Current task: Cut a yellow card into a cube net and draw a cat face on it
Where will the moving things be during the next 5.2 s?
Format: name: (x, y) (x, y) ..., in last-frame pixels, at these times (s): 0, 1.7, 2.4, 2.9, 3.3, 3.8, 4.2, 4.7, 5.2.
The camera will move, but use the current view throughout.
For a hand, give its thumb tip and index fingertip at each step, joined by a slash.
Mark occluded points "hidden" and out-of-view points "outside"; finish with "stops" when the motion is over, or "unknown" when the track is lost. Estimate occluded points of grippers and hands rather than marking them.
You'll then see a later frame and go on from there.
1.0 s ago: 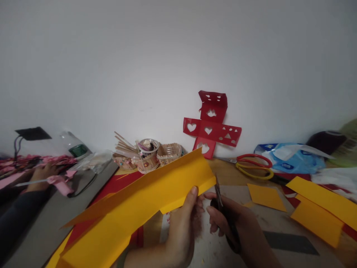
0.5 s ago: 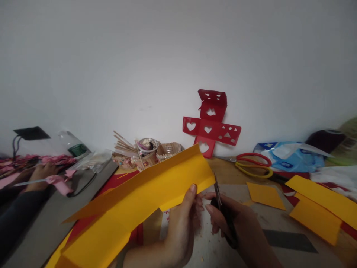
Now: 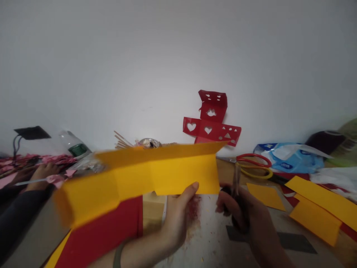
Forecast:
large yellow card cube net: (145, 177) (169, 133) (176, 148) (176, 149) (174, 149) (174, 147) (173, 146) (174, 145) (179, 149)
black-handled scissors: (236, 195) hidden (222, 208) (223, 208) (222, 207) stops
left hand: (197, 181)/(201, 188) (181, 166)/(170, 147) (177, 168)/(174, 155) (179, 170)/(176, 156) (179, 170)/(176, 155) (178, 170)/(175, 155) (178, 170)/(175, 154) (177, 169)/(174, 154) (182, 173)/(181, 159)

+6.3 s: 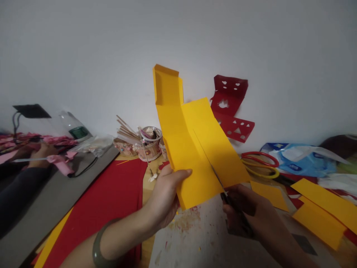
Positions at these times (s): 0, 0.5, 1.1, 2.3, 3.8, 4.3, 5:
large yellow card cube net: (192, 144) (192, 144) (194, 143) (199, 149) (203, 145) stops
black-handled scissors: (230, 203) (230, 202) (231, 204) (241, 208) (240, 201) stops
left hand: (195, 170)/(196, 162) (197, 171)/(197, 159) (197, 173)/(198, 159) (198, 178)/(196, 156) (203, 180)/(203, 162) (205, 182)/(204, 163) (207, 182)/(203, 161)
right hand: (218, 201)/(219, 197) (217, 202)/(220, 197) (220, 202)/(225, 200) (222, 200)/(225, 202) (226, 203)/(235, 217) (225, 200)/(232, 207) (226, 200)/(236, 211)

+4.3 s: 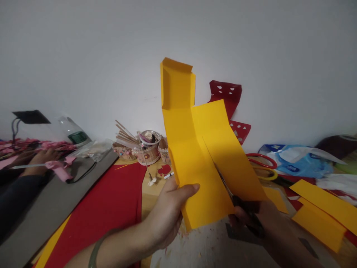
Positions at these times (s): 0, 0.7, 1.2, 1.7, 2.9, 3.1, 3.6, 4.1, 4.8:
large yellow card cube net: (202, 149) (201, 148) (193, 154) (191, 149) (198, 168) (198, 168) (199, 163) (199, 164) (200, 167)
black-handled scissors: (238, 203) (237, 203) (235, 203) hidden (244, 208) (250, 206) (244, 208) (241, 203) (243, 207)
left hand: (203, 185)/(201, 167) (204, 185)/(200, 164) (183, 156)/(184, 150) (182, 157)/(184, 151) (186, 163)/(191, 156) (185, 164)/(191, 156) (193, 167)/(194, 154) (195, 170)/(193, 153) (194, 170)/(196, 162)

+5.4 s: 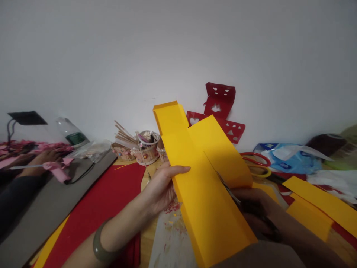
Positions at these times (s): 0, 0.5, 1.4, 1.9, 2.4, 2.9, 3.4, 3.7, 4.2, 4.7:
large yellow card cube net: (202, 171) (199, 163) (198, 162) (198, 162) (200, 164) (203, 167) (203, 167) (205, 172) (206, 172) (208, 174)
left hand: (191, 171)/(194, 158) (193, 167)/(194, 157) (192, 167)/(194, 154) (192, 166)/(194, 156) (193, 168)/(196, 159) (196, 172)/(200, 164) (196, 172)/(200, 164) (200, 177)/(203, 167) (201, 178)/(204, 168) (202, 181)/(206, 173)
right hand: (229, 209)/(217, 206) (226, 212)/(212, 190) (220, 212)/(208, 190) unknown

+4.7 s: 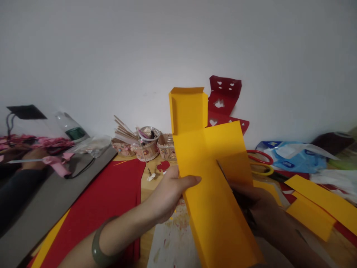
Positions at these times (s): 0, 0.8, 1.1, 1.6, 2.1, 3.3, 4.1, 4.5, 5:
large yellow card cube net: (211, 171) (212, 172) (213, 175) (213, 175) (201, 158) (200, 147) (204, 170) stops
black-handled scissors: (241, 203) (240, 202) (240, 200) (241, 199) (247, 198) (276, 191) (239, 207) stops
left hand: (204, 178)/(209, 170) (205, 179)/(209, 168) (207, 183)/(211, 171) (210, 186)/(213, 173) (197, 169)/(199, 160) (195, 162)/(194, 160) (198, 178)/(200, 169) (202, 180)/(204, 172) (200, 181)/(202, 179)
right hand: (224, 206)/(213, 184) (223, 200)/(216, 199) (225, 194)/(218, 196) (225, 195)/(227, 206) (234, 190)/(230, 181) (254, 190)/(247, 171) (218, 207)/(213, 203) unknown

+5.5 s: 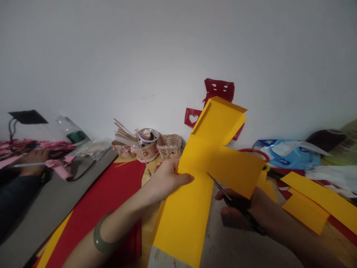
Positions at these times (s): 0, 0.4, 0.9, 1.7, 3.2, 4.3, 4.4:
large yellow card cube net: (201, 168) (201, 168) (212, 178) (202, 156) (256, 149) stops
black-handled scissors: (233, 202) (235, 201) hidden hidden (259, 184) (230, 207) (230, 206)
left hand: (196, 179)/(198, 172) (197, 178)/(199, 169) (208, 188)/(209, 179) (195, 171)/(195, 163) (221, 195)/(222, 185) (199, 169)/(198, 170) (199, 169)/(198, 171)
right hand: (218, 206)/(219, 202) (220, 206)/(217, 195) unknown

